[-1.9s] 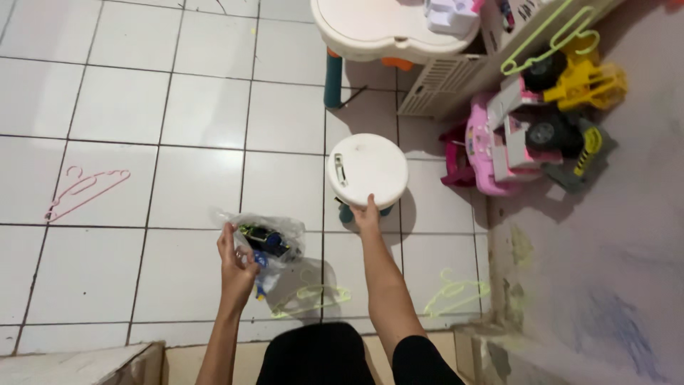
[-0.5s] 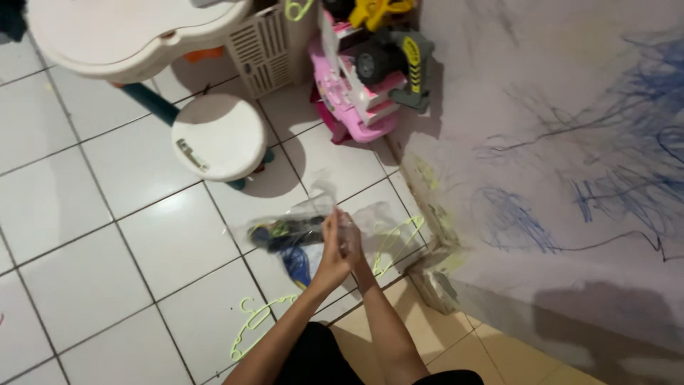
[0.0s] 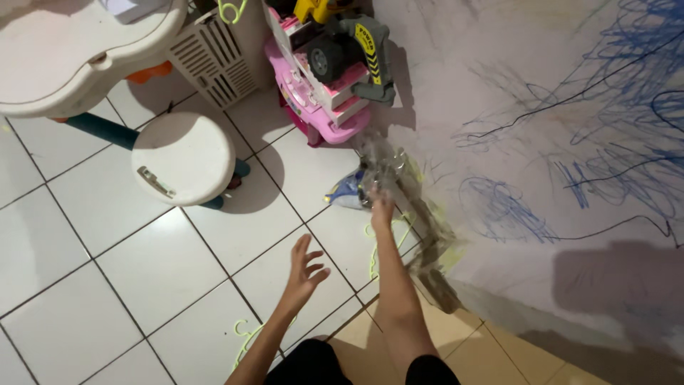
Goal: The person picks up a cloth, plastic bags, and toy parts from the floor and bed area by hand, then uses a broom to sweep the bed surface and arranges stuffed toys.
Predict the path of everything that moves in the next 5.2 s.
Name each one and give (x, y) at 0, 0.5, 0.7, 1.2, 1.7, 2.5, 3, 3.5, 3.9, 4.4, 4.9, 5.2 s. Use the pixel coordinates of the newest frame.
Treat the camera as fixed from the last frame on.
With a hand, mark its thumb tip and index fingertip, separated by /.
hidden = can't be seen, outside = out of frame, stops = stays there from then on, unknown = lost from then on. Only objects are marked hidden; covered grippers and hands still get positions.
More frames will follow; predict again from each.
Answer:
lime green hanger: (385, 250) (385, 250) (385, 250) (388, 246) (284, 350) outside outside outside outside outside outside outside
lime green hanger: (250, 340) (250, 340) (250, 340) (250, 340) (250, 340) (254, 343) outside outside outside outside outside outside
left hand: (329, 270)/(310, 233) (300, 267)/(285, 241) (296, 277)/(282, 252) (295, 319)/(281, 300) (267, 353)/(258, 348) outside outside outside outside outside outside outside
right hand: (370, 184)/(374, 185) (375, 170)/(384, 162) (383, 200)/(396, 199) (360, 256)/(369, 262) (291, 360)/(293, 355) (261, 337)/(259, 316) outside outside outside outside outside outside

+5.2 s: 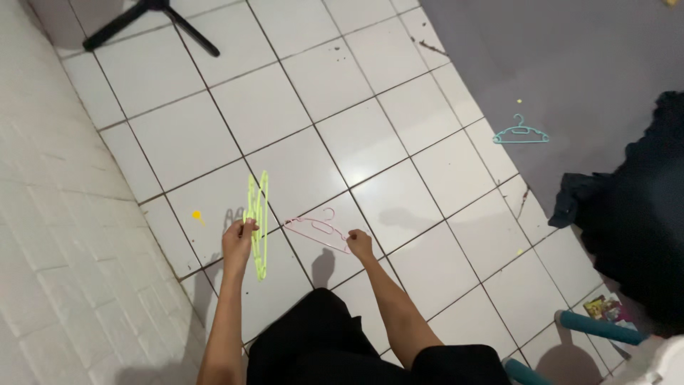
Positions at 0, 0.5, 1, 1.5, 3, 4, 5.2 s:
lime green hanger: (254, 222) (264, 215) (261, 244) (224, 248) (249, 237) (467, 239) (545, 145)
lime green hanger: (262, 225) (267, 218) (265, 245) (230, 247) (255, 237) (456, 238) (527, 150)
pink hanger: (318, 231) (315, 226) (299, 224) (237, 244) (263, 248) (460, 252) (538, 160)
small yellow toy piece: (197, 215) (197, 215) (197, 215) (197, 215) (290, 210) (488, 265) (582, 206)
left hand: (252, 219)/(256, 226) (258, 215)/(265, 223) (263, 238)/(271, 243) (234, 249)/(245, 245) (253, 247)/(262, 252) (469, 244)/(455, 251) (548, 141)/(537, 154)
right hand: (346, 232)/(347, 226) (338, 232)/(339, 225) (325, 230)/(323, 222) (266, 259)/(256, 251) (292, 213)/(298, 212) (478, 266)/(471, 265) (563, 206)/(559, 205)

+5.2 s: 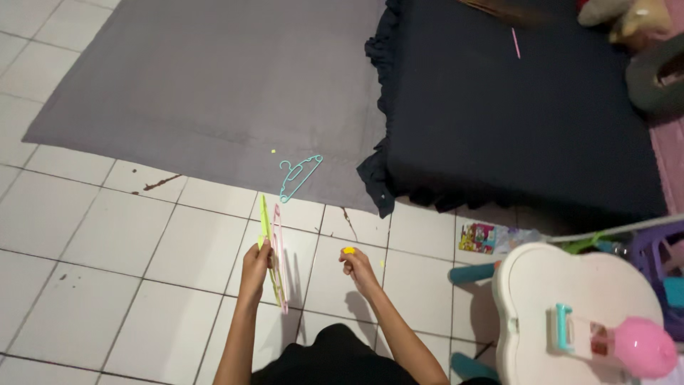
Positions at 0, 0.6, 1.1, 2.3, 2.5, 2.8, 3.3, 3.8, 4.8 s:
lime green hanger: (268, 244) (248, 187) (241, 178) (281, 199) (303, 224) (328, 237) (405, 216) (450, 197) (452, 201)
lime green hanger: (270, 246) (250, 189) (243, 179) (284, 201) (305, 226) (330, 239) (406, 220) (452, 200) (454, 203)
pink hanger: (280, 255) (259, 202) (252, 187) (287, 199) (308, 226) (333, 238) (414, 217) (459, 199) (460, 202)
teal hanger: (299, 176) (299, 176) (299, 176) (317, 218) (321, 238) (333, 254) (391, 237) (433, 220) (437, 221)
small yellow toy piece: (349, 250) (321, 196) hidden (345, 206) (353, 227) (372, 249) (427, 252) hidden hidden
left hand: (267, 241)/(271, 256) (252, 192)/(257, 203) (246, 180)/(251, 191) (287, 211)/(292, 212) (296, 218)/(303, 227) (331, 238)/(326, 251) (406, 215)/(398, 229) (449, 197)/(443, 208) (453, 201)/(446, 210)
right hand: (343, 256)/(341, 254) (317, 188)/(309, 202) (287, 190)/(289, 190) (347, 199)/(339, 201) (354, 218)/(346, 220) (368, 239)/(360, 238) (434, 240)/(425, 238) (464, 241)/(460, 241) (471, 236)/(468, 237)

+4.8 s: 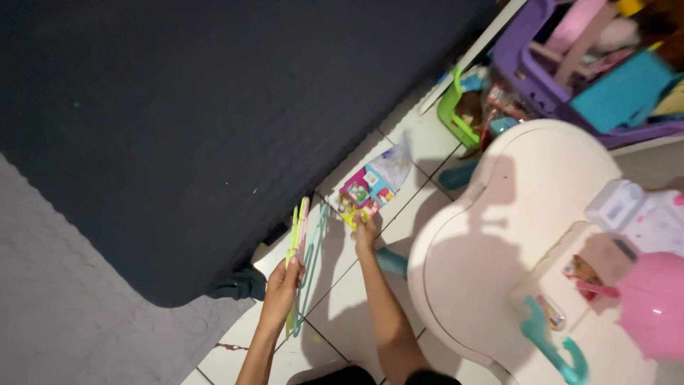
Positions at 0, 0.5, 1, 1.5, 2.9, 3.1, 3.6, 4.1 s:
lime green hanger: (294, 257) (209, 166) (300, 333) (396, 161) (561, 115) (571, 116) (575, 147) (525, 201)
lime green hanger: (299, 257) (229, 163) (308, 344) (423, 170) (590, 123) (600, 125) (601, 156) (534, 208)
pink hanger: (303, 246) (235, 156) (285, 370) (437, 174) (611, 123) (621, 127) (613, 167) (580, 222)
teal hanger: (311, 267) (276, 176) (268, 378) (374, 273) (578, 217) (589, 223) (594, 247) (485, 230)
colorful picture booklet: (372, 186) (337, 250) (349, 324) (485, 225) outside outside stops
left hand: (294, 259)/(301, 277) (270, 215)/(287, 204) (296, 272)/(325, 280) (394, 169)/(402, 194) (586, 133)/(578, 179) (596, 134)/(587, 178) (591, 146)/(568, 192) (472, 157)/(472, 178)
right hand: (358, 211)/(356, 212) (371, 306)/(365, 294) (400, 346)/(385, 323) (535, 251)/(525, 223) outside outside outside outside

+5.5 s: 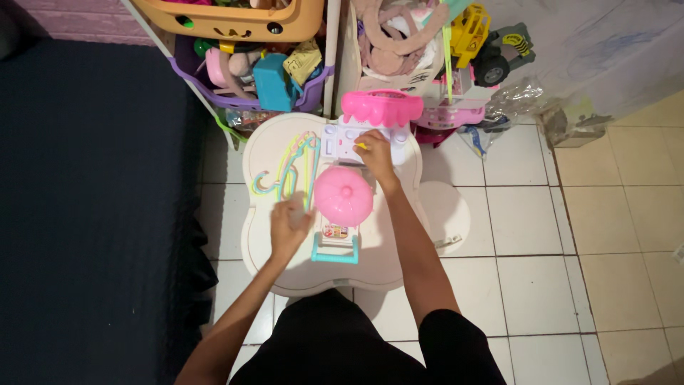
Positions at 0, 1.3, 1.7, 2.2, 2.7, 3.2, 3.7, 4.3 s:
toy cart with pink umbrella: (341, 210) (366, 179) stops
left hand: (308, 215)/(297, 208) (330, 163)/(335, 154) (280, 194)/(268, 175) (87, 344)/(81, 343) (37, 339)/(24, 339) (12, 299)/outside (0, 295)/outside outside
right hand: (354, 147)/(356, 139) (400, 206)/(409, 209) (339, 223)/(340, 226) (151, 317)/(157, 311) (97, 302)/(99, 294) outside outside (27, 241)/(19, 245)

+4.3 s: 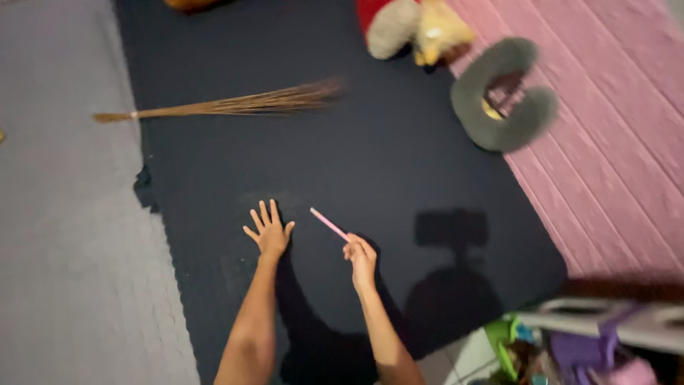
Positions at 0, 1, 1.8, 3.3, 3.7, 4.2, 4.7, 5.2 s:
thin pink stick: (330, 225) outside outside hidden hidden hidden hidden hidden
brown stick broom: (224, 106) (224, 106) (224, 106) (224, 106) (224, 106) (224, 106) (224, 106) (281, 146)
left hand: (294, 223)/(271, 201) outside/(514, 378) outside outside (329, 274)/(319, 246) (288, 246)/(256, 209) (285, 232)/(253, 205) (274, 219)/(250, 198)
right hand: (353, 242)/(347, 236) outside outside outside (358, 304)/(363, 293) (291, 210)/(297, 197) (260, 120)/(263, 88) (313, 135)/(311, 127)

